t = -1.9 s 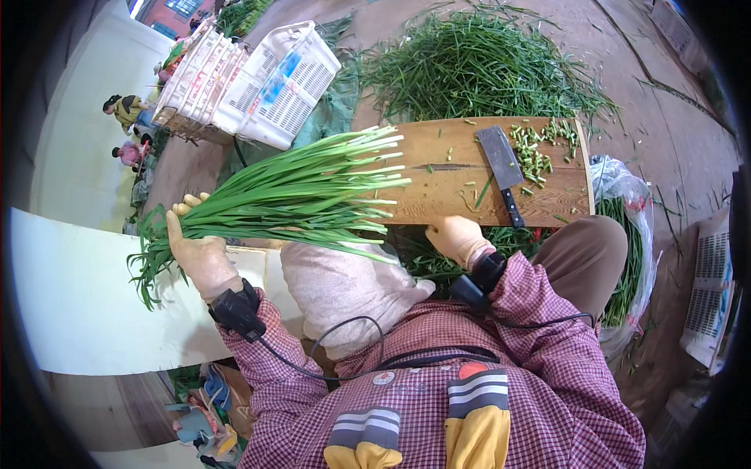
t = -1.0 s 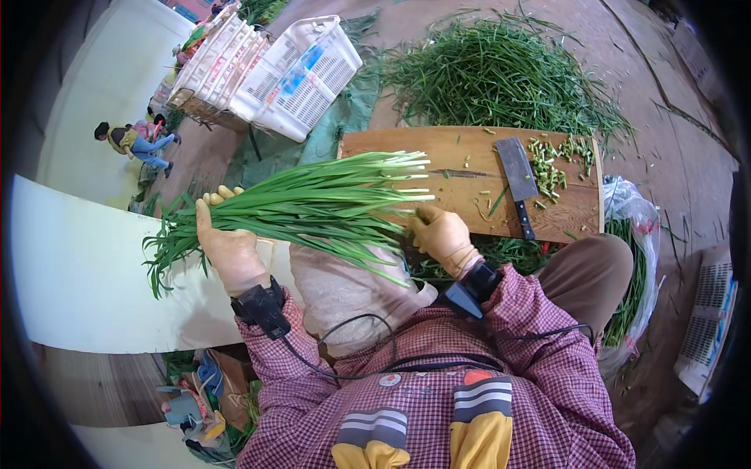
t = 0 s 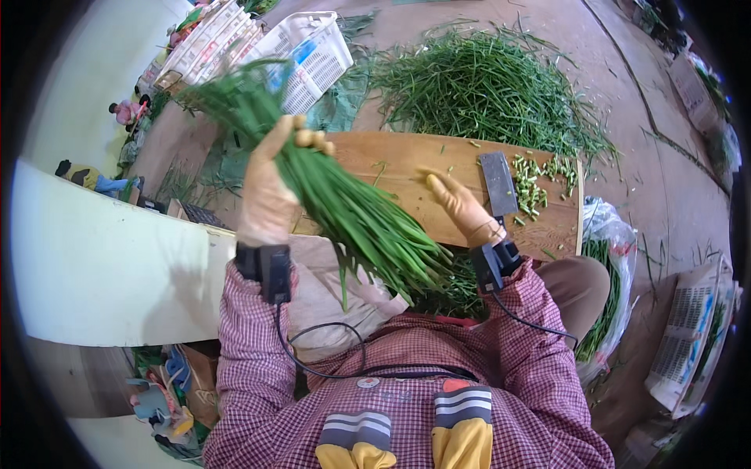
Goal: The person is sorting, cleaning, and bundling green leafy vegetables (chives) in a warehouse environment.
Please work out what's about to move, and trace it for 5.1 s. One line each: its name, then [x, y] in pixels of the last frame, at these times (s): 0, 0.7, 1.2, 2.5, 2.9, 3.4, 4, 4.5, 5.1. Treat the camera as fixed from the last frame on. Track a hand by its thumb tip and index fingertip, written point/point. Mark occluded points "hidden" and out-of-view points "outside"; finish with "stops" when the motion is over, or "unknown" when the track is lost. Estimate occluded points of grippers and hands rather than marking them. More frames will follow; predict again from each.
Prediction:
bunch of green chives: [323, 188] [411, 151] [398, 157] [383, 152] [387, 147] stops
cleaver with black handle: [499, 191] [499, 191] [499, 191] [549, 204] [503, 165] [566, 192] [482, 217] [515, 176] [519, 185]
left hand: [281, 120]/[299, 125] [390, 108]/[355, 122] [405, 194]/[376, 180] [396, 202]/[364, 172] [397, 205]/[363, 174] [399, 207]/[365, 175] [397, 208]/[365, 176] [388, 205]/[359, 176] [397, 195]/[380, 159]
right hand: [435, 183]/[421, 173] [443, 195]/[449, 194] [398, 213]/[405, 205] [531, 234]/[549, 226] [491, 181]/[497, 176] [541, 205]/[557, 202] [512, 238]/[506, 233] [522, 211]/[524, 194] [648, 281]/[657, 271]

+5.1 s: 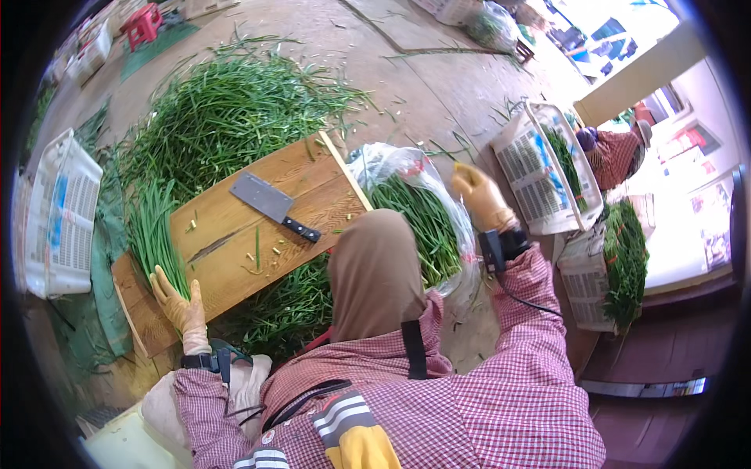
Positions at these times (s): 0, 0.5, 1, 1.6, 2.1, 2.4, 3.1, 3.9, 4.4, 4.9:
bunch of green chives: hidden hidden hidden hidden hidden hidden [426, 236] [424, 211] [411, 225] [397, 226]
left hand: [190, 284]/[155, 265] [218, 302]/[196, 270] [223, 315]/[203, 288] [231, 315]/[213, 290] [233, 313]/[219, 288] [232, 315]/[217, 293] [233, 321]/[222, 301] [389, 198]/[393, 167] [416, 248]/[416, 256] [398, 252]/[394, 257]
right hand: [455, 181]/[459, 165] [423, 247]/[436, 232] [445, 248]/[455, 244] [437, 269]/[447, 259] [426, 273]/[441, 267] [430, 266]/[455, 247] [433, 273]/[455, 251] [443, 250]/[449, 246] [415, 265]/[422, 257] [459, 250]/[477, 240]

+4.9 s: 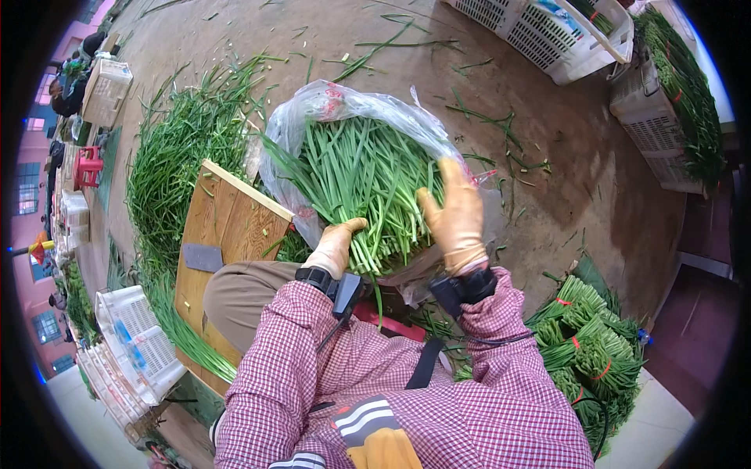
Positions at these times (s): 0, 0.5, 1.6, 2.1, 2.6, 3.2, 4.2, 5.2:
bunch of green chives: [346, 188] [344, 189] [337, 188] [309, 157] [143, 215] [107, 324] [110, 340] [129, 357]
left hand: [362, 218]/[365, 223] [362, 220]/[360, 226] [362, 227]/[364, 229] [364, 197]/[366, 192] [223, 235]/[232, 237] [190, 350]/[177, 331] [177, 364]/[137, 357] [136, 356]/[130, 334]
right hand: [425, 189]/[449, 158] [431, 217]/[422, 193] [383, 231]/[394, 171] [388, 185]/[394, 146] [211, 329]/[173, 289] [183, 466]/[159, 453] [145, 379]/[139, 363] [150, 385]/[125, 370]

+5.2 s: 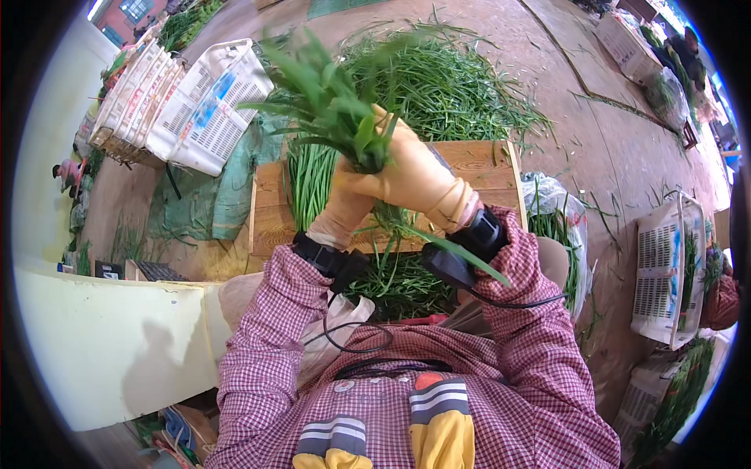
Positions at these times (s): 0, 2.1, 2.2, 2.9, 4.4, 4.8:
bunch of green chives: [358, 135] [255, 298] [256, 299] [261, 301] [265, 310] [239, 305]
left hand: [358, 145]/[378, 127] [186, 316]/[188, 312] [189, 315]/[192, 312] [210, 314]/[217, 311] [203, 317]/[206, 314] [180, 315]/[173, 306]
right hand: [347, 183]/[344, 133] [336, 290]/[327, 288] [340, 289]/[334, 289] [343, 324]/[333, 274] [375, 269]/[375, 264] [384, 272]/[387, 264]

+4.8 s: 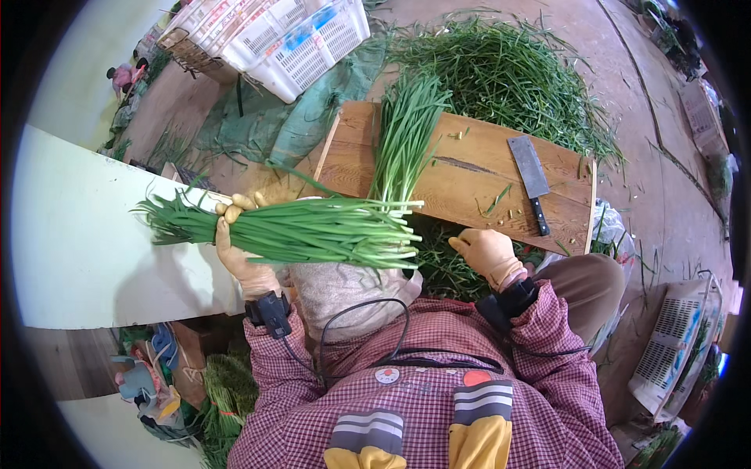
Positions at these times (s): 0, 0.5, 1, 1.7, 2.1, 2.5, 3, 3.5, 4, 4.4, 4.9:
bunch of green chives: [299, 230] [297, 228] [290, 249] [291, 253] [295, 253] [300, 251] [310, 242] [304, 251] [281, 261] [282, 266] [273, 291]
left hand: [225, 222]/[220, 211] [256, 229]/[243, 204] [207, 242]/[208, 237] [212, 245]/[215, 241] [215, 243]/[220, 244] [222, 239]/[226, 241] [228, 237]/[238, 242] [225, 241]/[227, 244] [204, 259]/[206, 257] [215, 288]/[218, 285] [201, 332]/[201, 331]
right hand: [457, 242]/[460, 236] [397, 231]/[391, 247] [444, 264]/[450, 264] [396, 264]/[405, 261] [409, 254]/[421, 259] [395, 256]/[394, 257] [450, 259]/[456, 229] [466, 238]/[462, 246] [433, 243]/[421, 225] [390, 232]/[372, 222] [450, 250]/[452, 245]

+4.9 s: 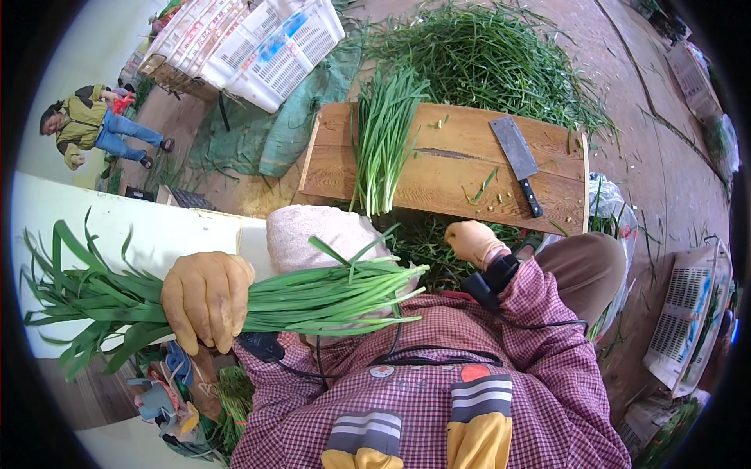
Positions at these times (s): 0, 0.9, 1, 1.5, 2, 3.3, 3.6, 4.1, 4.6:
bunch of green chives: [252, 303] [203, 256] [200, 237] [282, 237] [298, 250] [305, 241] [303, 238] [304, 235] [309, 238]
left hand: [190, 346]/[189, 344] [205, 290]/[208, 279] [193, 242]/[201, 232] [228, 211]/[235, 207] [223, 249]/[230, 242] [233, 255]/[242, 254] [234, 256]/[243, 256] [237, 258]/[246, 256] [243, 254]/[252, 255]
right hand: [440, 242]/[443, 237] [401, 206]/[396, 215] [422, 212]/[423, 205] [381, 249]/[368, 206] [406, 190]/[400, 172] [384, 263]/[385, 246] [343, 249]/[335, 254] [371, 257]/[365, 279] [532, 209]/[523, 224]

